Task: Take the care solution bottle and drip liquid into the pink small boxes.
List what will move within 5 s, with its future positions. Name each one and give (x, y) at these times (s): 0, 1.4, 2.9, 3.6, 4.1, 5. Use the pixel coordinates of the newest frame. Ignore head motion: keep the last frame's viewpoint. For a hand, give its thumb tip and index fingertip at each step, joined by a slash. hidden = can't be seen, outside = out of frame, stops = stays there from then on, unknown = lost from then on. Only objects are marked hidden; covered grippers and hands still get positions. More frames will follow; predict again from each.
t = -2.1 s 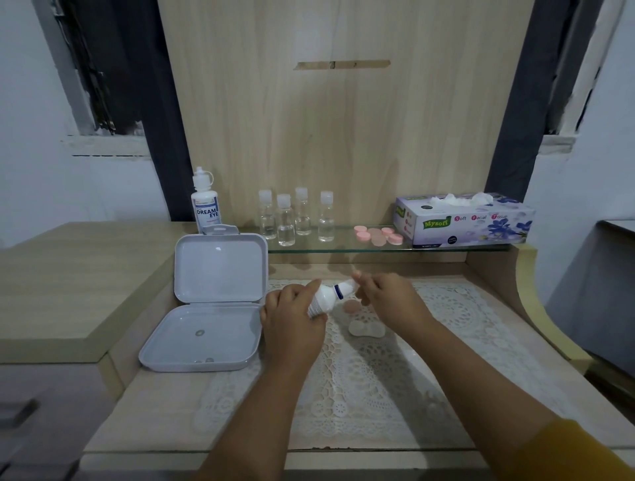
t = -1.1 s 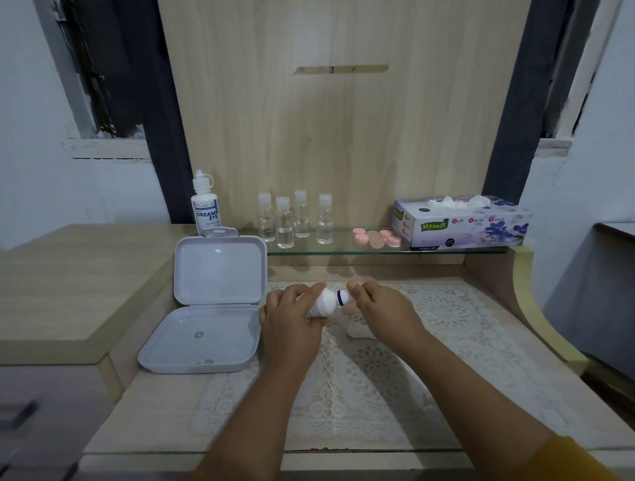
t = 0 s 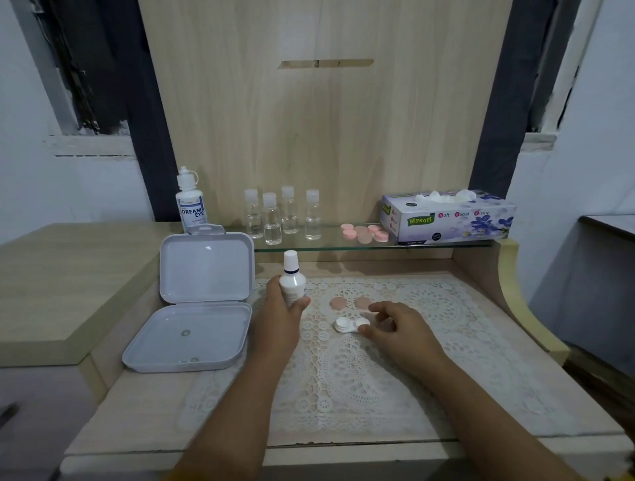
peach lens case cap: (338, 303) hidden (345, 322) stops
left hand: (306, 295)/(287, 276) (324, 314)/(330, 314) (350, 326)/(352, 292) (357, 324)/(343, 296) (351, 321)/(349, 319) (351, 320)/(348, 321)
right hand: (359, 323)/(366, 305) (359, 323)/(360, 309) (357, 322)/(360, 310) (358, 323)/(361, 310) (358, 328)/(360, 316) (376, 307)/(373, 297)

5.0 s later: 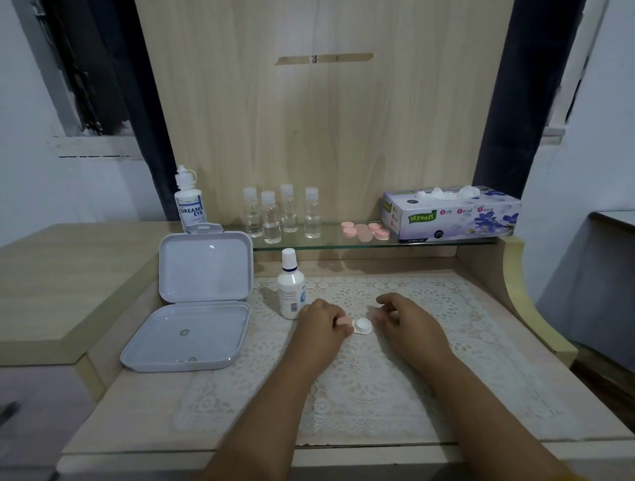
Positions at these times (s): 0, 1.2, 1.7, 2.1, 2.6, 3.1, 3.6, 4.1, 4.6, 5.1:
white lens case base: (355, 325) (354, 325) (354, 326) (354, 326) (354, 325) (354, 324) (354, 325) (355, 323) (353, 293) (335, 234)
peach lens case cap: (343, 321) (343, 321) (344, 321) (344, 321) (344, 320) (345, 320) (345, 321) (346, 320) (344, 290) hidden
peach lens case cap: hidden (363, 322) (363, 324) (363, 324) (362, 324) (362, 322) (363, 322) (364, 319) (361, 287) (338, 229)
left hand: (351, 319)/(347, 321) (352, 319)/(349, 318) (351, 319)/(348, 317) (353, 319)/(348, 317) (353, 319)/(349, 317) (348, 319)/(353, 310) (349, 317)/(352, 309) (347, 317)/(349, 312) (343, 286)/(343, 290) (325, 239)/(326, 246)
right hand: (376, 306)/(374, 296) (355, 326)/(357, 296) (356, 325)/(360, 285) (361, 322)/(357, 287) (356, 321)/(350, 309) (354, 319)/(354, 311) (357, 317)/(355, 312) (363, 317)/(360, 303) (377, 308)/(369, 305) (371, 303)/(370, 311)

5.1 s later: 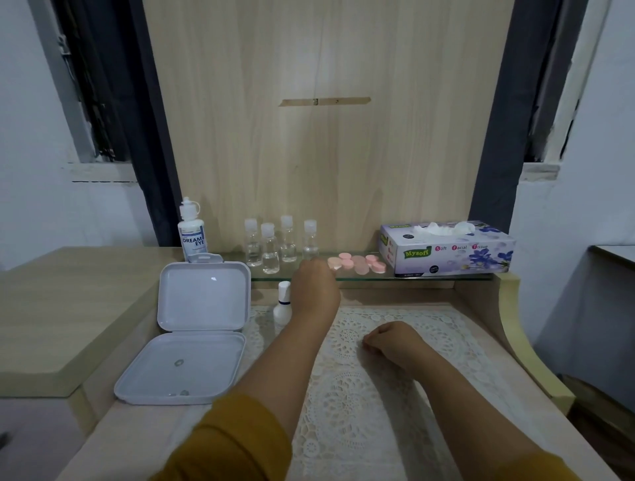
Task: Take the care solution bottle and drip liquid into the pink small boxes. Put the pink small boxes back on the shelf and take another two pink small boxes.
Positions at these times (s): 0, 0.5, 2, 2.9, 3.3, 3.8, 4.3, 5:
clear lens case base: (346, 265) (346, 265) hidden (351, 330) (349, 357) stops
pink lens case cap: (347, 263) (347, 263) (348, 266) (347, 331) (341, 355) stops
pink lens case cap: (344, 256) (344, 256) (346, 259) (356, 323) (356, 351) stops
left hand: (321, 272)/(323, 279) (328, 266)/(321, 276) (346, 263)/(338, 263) (357, 334)/(352, 329) (347, 356)/(351, 341) (343, 354)/(344, 336) (341, 356)/(345, 339) (344, 359)/(336, 344)
right hand: (366, 338)/(365, 346) (361, 337)/(361, 342) (362, 336)/(364, 348) (371, 333)/(362, 340) (353, 347)/(350, 339) (344, 358)/(347, 351) stops

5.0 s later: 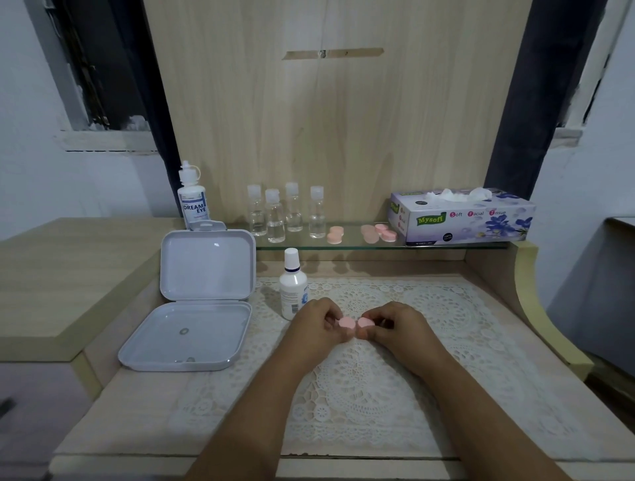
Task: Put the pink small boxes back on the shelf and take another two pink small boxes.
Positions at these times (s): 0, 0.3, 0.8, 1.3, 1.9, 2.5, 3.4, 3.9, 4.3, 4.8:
pink lens case cap: (347, 322) (347, 321) (346, 317) (351, 303) stops
pink lens case cap: (365, 322) (365, 321) (365, 322) (365, 321) (365, 321) (362, 323) (364, 322) (363, 322) (375, 306) (370, 306)
left hand: (354, 327)/(345, 312) (352, 327)/(348, 309) (352, 321)/(352, 309) (343, 302)/(352, 287) (350, 326)/(345, 313) (351, 325)/(345, 310) (351, 325)/(345, 309) (351, 325)/(346, 310) (351, 325)/(347, 310) (351, 326)/(342, 302)
right hand: (354, 329)/(356, 318) (354, 329)/(356, 317) (352, 329)/(356, 317) (354, 329)/(357, 314) (354, 330)/(357, 317) (358, 328)/(352, 314) (357, 330)/(354, 311) (363, 320)/(356, 313) (379, 306)/(369, 297) (382, 308)/(376, 291)

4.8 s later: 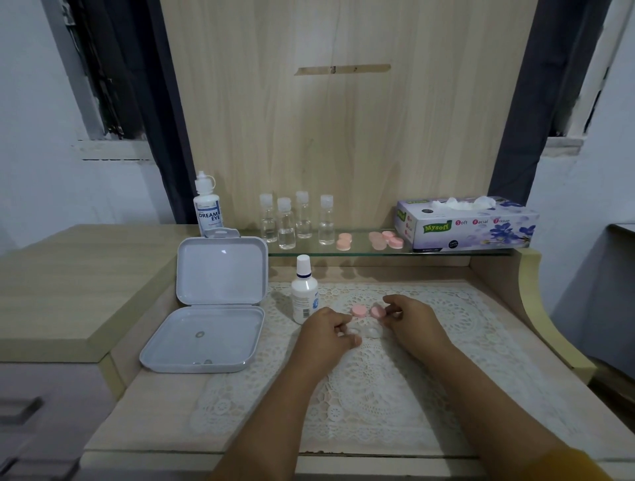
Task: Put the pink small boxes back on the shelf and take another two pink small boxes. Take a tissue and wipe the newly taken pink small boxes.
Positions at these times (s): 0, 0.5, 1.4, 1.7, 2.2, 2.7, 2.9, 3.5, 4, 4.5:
clear lens case base: (364, 332) (362, 329) (268, 302) (242, 310) (247, 311) (294, 298) (329, 313) (358, 332) hidden hidden
left hand: (361, 330)/(351, 307) (361, 328)/(353, 312) (260, 306)/(254, 290) (220, 329)/(234, 312) (217, 330)/(238, 312) (289, 300)/(282, 288) (333, 314)/(324, 304) (356, 334)/(342, 315) (389, 288)/(381, 268) (451, 211)/(443, 201)
right hand: (390, 313)/(383, 296) (391, 320)/(384, 316) (367, 322)/(353, 317) (370, 331)/(359, 330) (369, 333)/(360, 331) (373, 326)/(367, 326) (394, 317)/(383, 312) (395, 316)/(388, 311) (423, 267)/(416, 265) (479, 198)/(470, 195)

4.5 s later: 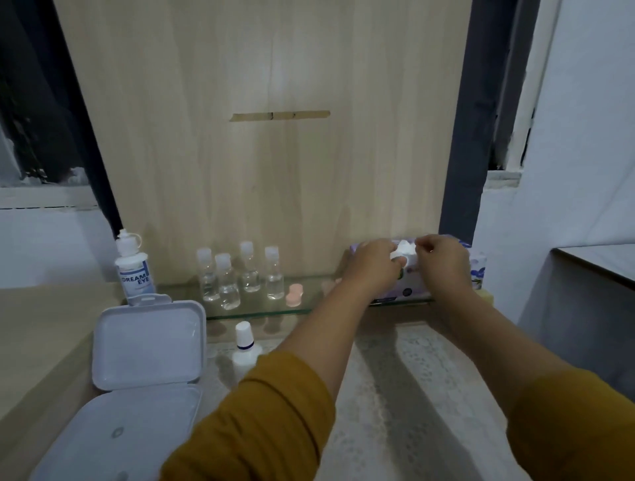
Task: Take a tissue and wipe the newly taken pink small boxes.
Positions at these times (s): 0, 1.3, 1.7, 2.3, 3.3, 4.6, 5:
white tissue: (406, 249) (403, 245) (448, 224) (419, 238) (309, 396) (310, 411) (301, 387)
left hand: (402, 258)/(394, 246) (406, 255)/(400, 257) (408, 255)/(399, 253) (410, 244)/(397, 219) (312, 404)/(311, 389) (297, 396)/(307, 387) (299, 381)/(298, 392)
right hand: (428, 243)/(420, 238) (412, 240)/(405, 242) (476, 213)/(469, 211) (434, 237)/(430, 228) (314, 407)/(317, 384) stops

